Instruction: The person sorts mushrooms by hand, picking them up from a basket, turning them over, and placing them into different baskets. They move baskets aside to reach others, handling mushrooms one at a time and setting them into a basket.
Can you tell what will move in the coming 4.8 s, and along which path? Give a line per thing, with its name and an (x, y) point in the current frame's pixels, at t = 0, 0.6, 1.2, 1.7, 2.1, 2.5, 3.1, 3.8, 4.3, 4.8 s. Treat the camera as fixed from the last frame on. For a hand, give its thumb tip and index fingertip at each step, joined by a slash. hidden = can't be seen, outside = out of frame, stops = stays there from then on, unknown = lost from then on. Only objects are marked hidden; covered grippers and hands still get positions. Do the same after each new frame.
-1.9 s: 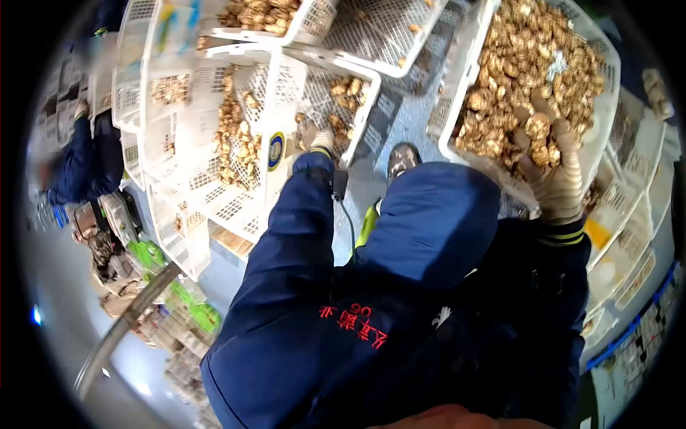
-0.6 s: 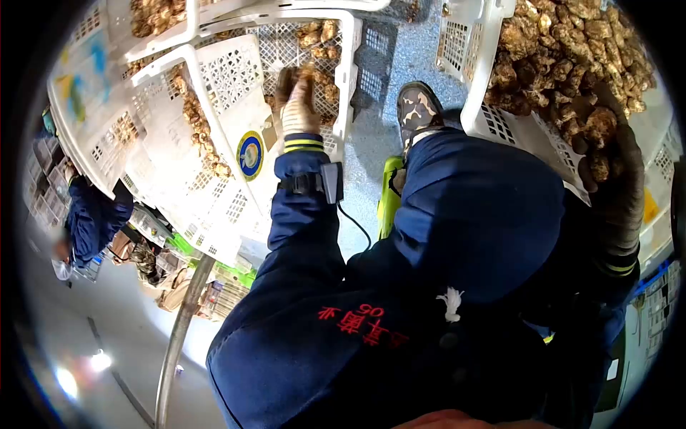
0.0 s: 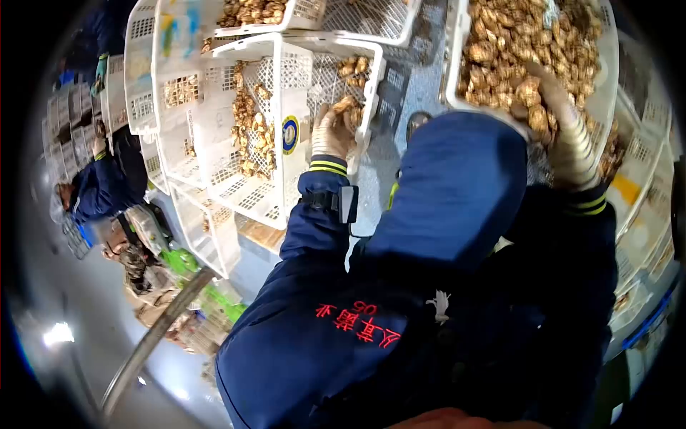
white plastic basket with round blue and yellow sticker: (251, 123) (251, 123) (251, 123) (248, 102) (241, 104) (242, 102) (264, 129) (274, 178) (265, 223) (262, 218)
handful of brown mushrooms: (534, 105) (562, 106) (565, 95) (569, 104) (568, 108) (568, 105) (568, 116) (561, 109) (541, 110) (533, 116)
left hand: (334, 110)/(329, 101) (291, 129)/(313, 129) (305, 107)/(284, 78) (280, 119)/(269, 114) (269, 123)/(258, 117) (273, 121)/(264, 117) (293, 173)/(286, 168) (296, 246)/(296, 235) (295, 266)/(291, 256) (250, 213)/(234, 198)
right hand: (556, 92)/(534, 64) (566, 123)/(573, 92) (585, 77)/(558, 65) (584, 85)/(564, 77) (589, 78)/(566, 73) (592, 79)/(567, 71) (583, 84)/(563, 69) (573, 92)/(569, 63) (555, 82)/(553, 58) (539, 78)/(533, 57)

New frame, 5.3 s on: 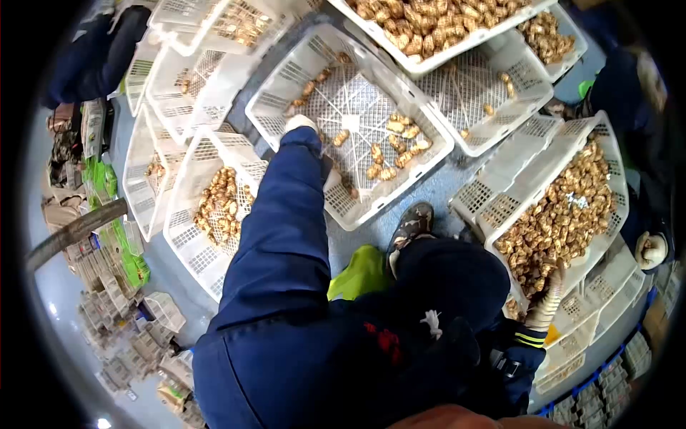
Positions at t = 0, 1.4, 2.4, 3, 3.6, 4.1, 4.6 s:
white plastic basket with round blue and yellow sticker: (222, 209) (222, 209) (222, 209) (245, 210) (295, 138) (287, 120) (284, 118)
handful of brown mushrooms: (539, 287) (531, 365) hidden (495, 366) (501, 374) (504, 377) (564, 368)
left hand: (314, 136)/(308, 130) (448, 261)/(452, 214) (247, 277)/(265, 266) (253, 263)/(265, 262) (300, 201)/(316, 200) (302, 164)/(317, 164) (420, 300)/(443, 271)
right hand: (560, 272)/(557, 255) (562, 373)/(560, 341) (498, 375)/(496, 372) (517, 362)/(520, 357) (517, 373)/(520, 368) (521, 375)/(525, 369) (577, 378)/(586, 356)

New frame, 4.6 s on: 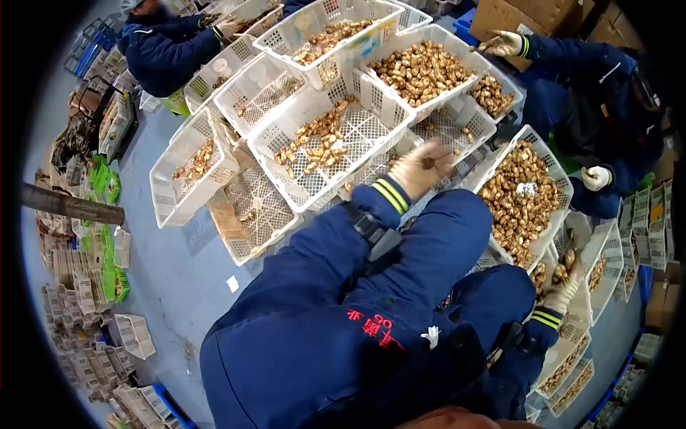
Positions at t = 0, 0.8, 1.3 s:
handful of brown mushrooms: (564, 268) (528, 211) (527, 211)
left hand: (436, 153)/(441, 147) (515, 182)/(525, 187) (516, 185)/(524, 190)
right hand: (578, 263)/(575, 252) (557, 218)/(537, 201) (563, 224)/(544, 207)

